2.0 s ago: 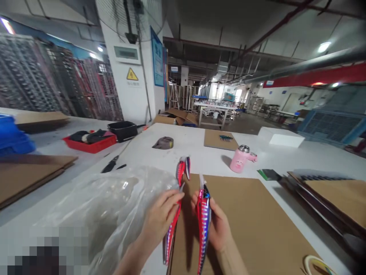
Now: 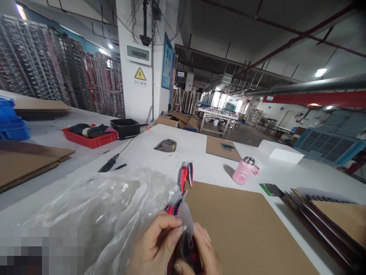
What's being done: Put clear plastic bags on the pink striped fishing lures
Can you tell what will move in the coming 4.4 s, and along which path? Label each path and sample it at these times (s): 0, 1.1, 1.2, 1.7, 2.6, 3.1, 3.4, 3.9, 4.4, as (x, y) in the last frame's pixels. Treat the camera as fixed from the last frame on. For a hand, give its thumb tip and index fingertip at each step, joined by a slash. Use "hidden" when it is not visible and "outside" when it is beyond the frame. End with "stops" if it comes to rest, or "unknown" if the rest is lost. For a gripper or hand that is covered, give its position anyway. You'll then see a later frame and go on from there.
left hand: (178, 228)/(180, 228) (181, 222)/(180, 224) (176, 219)/(181, 220) (184, 225)/(184, 221) (183, 222)/(182, 221) (182, 222)/(184, 226) (183, 221)/(184, 228) (180, 222)/(176, 233) (183, 220)/(178, 224)

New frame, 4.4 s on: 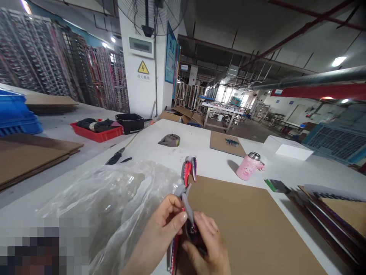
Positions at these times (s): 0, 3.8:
pink and blue striped fishing lure: (193, 231) (186, 209)
left hand: (186, 212)/(181, 216) (179, 203)/(183, 202)
right hand: (191, 236)/(193, 214) (180, 218)/(186, 197)

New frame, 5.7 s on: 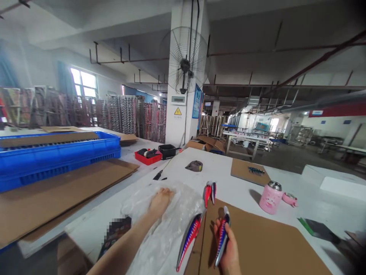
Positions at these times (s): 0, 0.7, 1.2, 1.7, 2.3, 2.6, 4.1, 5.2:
pink and blue striped fishing lure: (222, 238) (212, 235) (235, 240) (236, 234) (230, 240) (231, 238) (231, 245) (229, 247)
left hand: (174, 200)/(172, 197) (166, 190)/(165, 190) (222, 212)/(219, 214) (218, 221)/(216, 221) (220, 226)/(221, 229) (212, 221)/(211, 223) (214, 224)/(217, 226) (214, 224)/(216, 227)
right hand: (223, 224)/(223, 222) (214, 218)/(214, 219) (238, 236)/(232, 220) (235, 247)/(234, 225) (225, 253)/(226, 230) (229, 253)/(228, 228) (227, 262)/(229, 233) (226, 259)/(227, 233)

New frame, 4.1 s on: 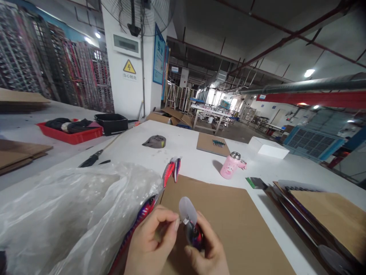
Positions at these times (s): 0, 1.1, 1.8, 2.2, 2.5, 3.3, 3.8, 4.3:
left hand: (174, 221)/(177, 224) (174, 220)/(176, 224) (180, 218)/(183, 216) (181, 216)/(179, 212) (181, 217)/(185, 213) (179, 213)/(179, 210) stops
right hand: (189, 251)/(192, 219) (188, 247)/(190, 220) (188, 251)/(189, 216) (186, 250)/(190, 215) (188, 244)/(192, 212) (189, 247)/(189, 216) (191, 242)/(190, 217) (193, 244)/(190, 217)

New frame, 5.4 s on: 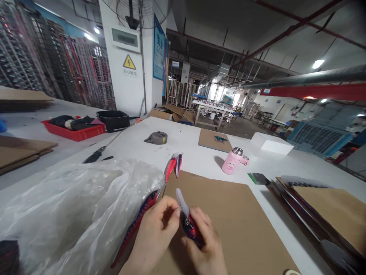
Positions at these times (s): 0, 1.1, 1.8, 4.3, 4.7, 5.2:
pink and blue striped fishing lure: (137, 220) (137, 220) (137, 220) (137, 220) (147, 210) (146, 220)
left hand: (178, 209)/(177, 219) (175, 207)/(175, 212) (183, 208)/(180, 216) (174, 219)/(174, 215) (129, 249)/(140, 224) (140, 239)/(141, 235)

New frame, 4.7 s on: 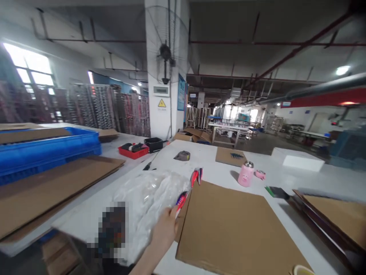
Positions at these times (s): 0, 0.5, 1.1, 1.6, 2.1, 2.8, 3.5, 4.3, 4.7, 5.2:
pink and blue striped fishing lure: (180, 203) (180, 206) (210, 215) (211, 216) (211, 221) (211, 216) (219, 215) (215, 212) stops
left hand: (172, 224)/(177, 211) (179, 213)/(179, 213) (159, 210)/(164, 208) (159, 190)/(157, 189) (152, 174)/(152, 178) (205, 190)/(203, 193) (201, 190)/(201, 191) (207, 201)/(208, 198) (207, 200)/(208, 198) (202, 196)/(203, 195)

